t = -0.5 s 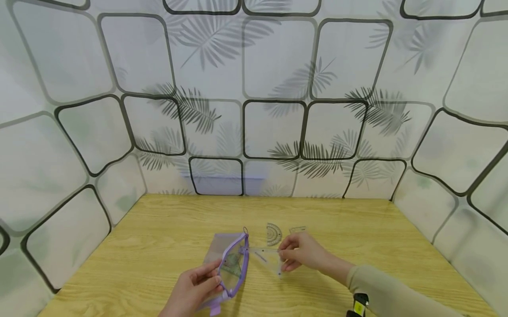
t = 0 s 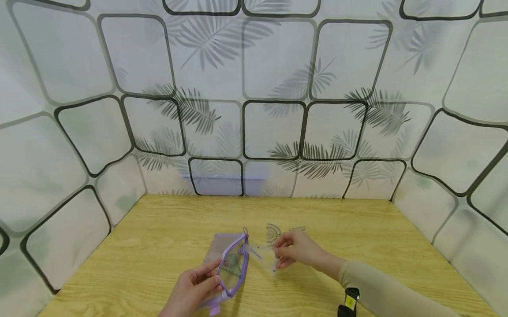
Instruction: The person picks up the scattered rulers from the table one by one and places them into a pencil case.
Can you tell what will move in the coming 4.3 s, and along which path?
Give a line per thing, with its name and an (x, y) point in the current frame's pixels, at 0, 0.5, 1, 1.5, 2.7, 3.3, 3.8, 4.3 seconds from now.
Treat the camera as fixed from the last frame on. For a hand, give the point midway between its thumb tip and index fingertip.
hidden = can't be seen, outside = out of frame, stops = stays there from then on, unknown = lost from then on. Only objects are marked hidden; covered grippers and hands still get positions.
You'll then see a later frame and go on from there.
clear wide triangle ruler: (264, 255) (256, 251) (246, 251) (240, 255) (232, 261) (232, 262) (232, 263) hidden
right hand: (273, 249) (265, 246) (255, 246) (247, 247) (236, 254) (237, 257) (240, 254) (247, 251)

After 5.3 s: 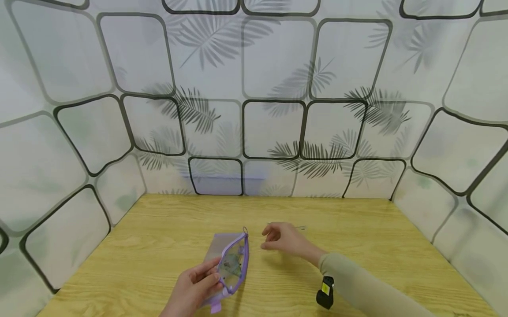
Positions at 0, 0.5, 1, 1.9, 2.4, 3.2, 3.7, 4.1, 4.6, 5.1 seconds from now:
clear narrow triangle ruler: (302, 228) (302, 228) (302, 228) (302, 228) (298, 236) (299, 238) stops
right hand: (262, 240) (267, 235) (276, 230) (292, 229) (294, 233) (295, 235) (297, 237) (300, 238) stops

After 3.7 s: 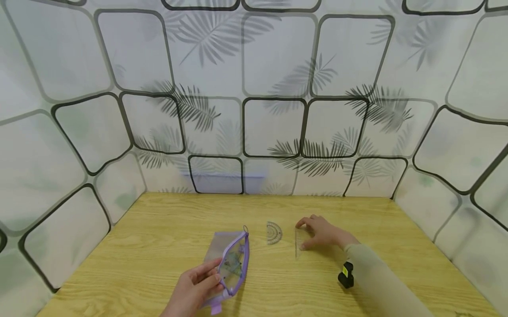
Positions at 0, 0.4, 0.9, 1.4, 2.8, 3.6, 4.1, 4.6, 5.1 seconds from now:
clear narrow triangle ruler: (301, 240) (302, 241) (301, 241) (301, 242) (295, 242) (294, 241) (290, 244) (283, 247) (276, 251)
right hand: (298, 236) (301, 237) (303, 238) (304, 236) (301, 236) (299, 234) (298, 236) (292, 240) (287, 244)

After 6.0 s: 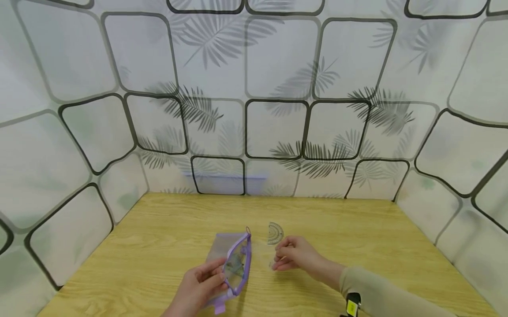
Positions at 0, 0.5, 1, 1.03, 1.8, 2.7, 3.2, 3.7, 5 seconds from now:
clear narrow triangle ruler: (266, 255) (258, 257) (254, 257) (253, 257) (246, 258) (239, 259) (239, 261) hidden hidden
right hand: (275, 250) (268, 250) (263, 250) (263, 250) (255, 251) (246, 251) (248, 252) (249, 248) (261, 231)

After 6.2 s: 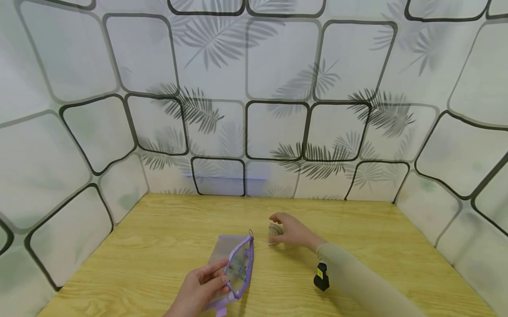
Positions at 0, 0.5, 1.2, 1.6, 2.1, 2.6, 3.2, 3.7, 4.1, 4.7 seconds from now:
right hand: (269, 228) (269, 229) (270, 230) (270, 231) (272, 234) (274, 236) (274, 235) (276, 232) (277, 232) (281, 227)

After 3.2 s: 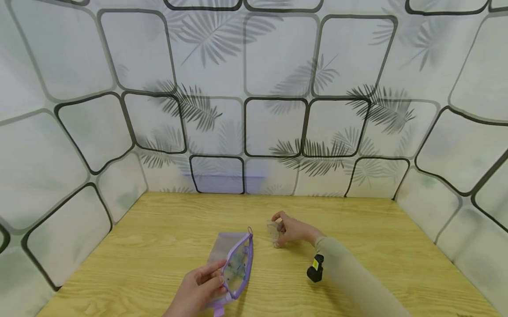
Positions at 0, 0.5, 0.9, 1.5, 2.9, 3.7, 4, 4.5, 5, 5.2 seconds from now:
clear protractor: (274, 232) (274, 232) (274, 231) (275, 229) (276, 232) (277, 239) (277, 241) (272, 246) (265, 254) (261, 255)
right hand: (273, 232) (276, 229) (277, 229) (281, 224) (283, 228) (283, 233) (283, 234) (278, 238) (271, 243) (268, 244)

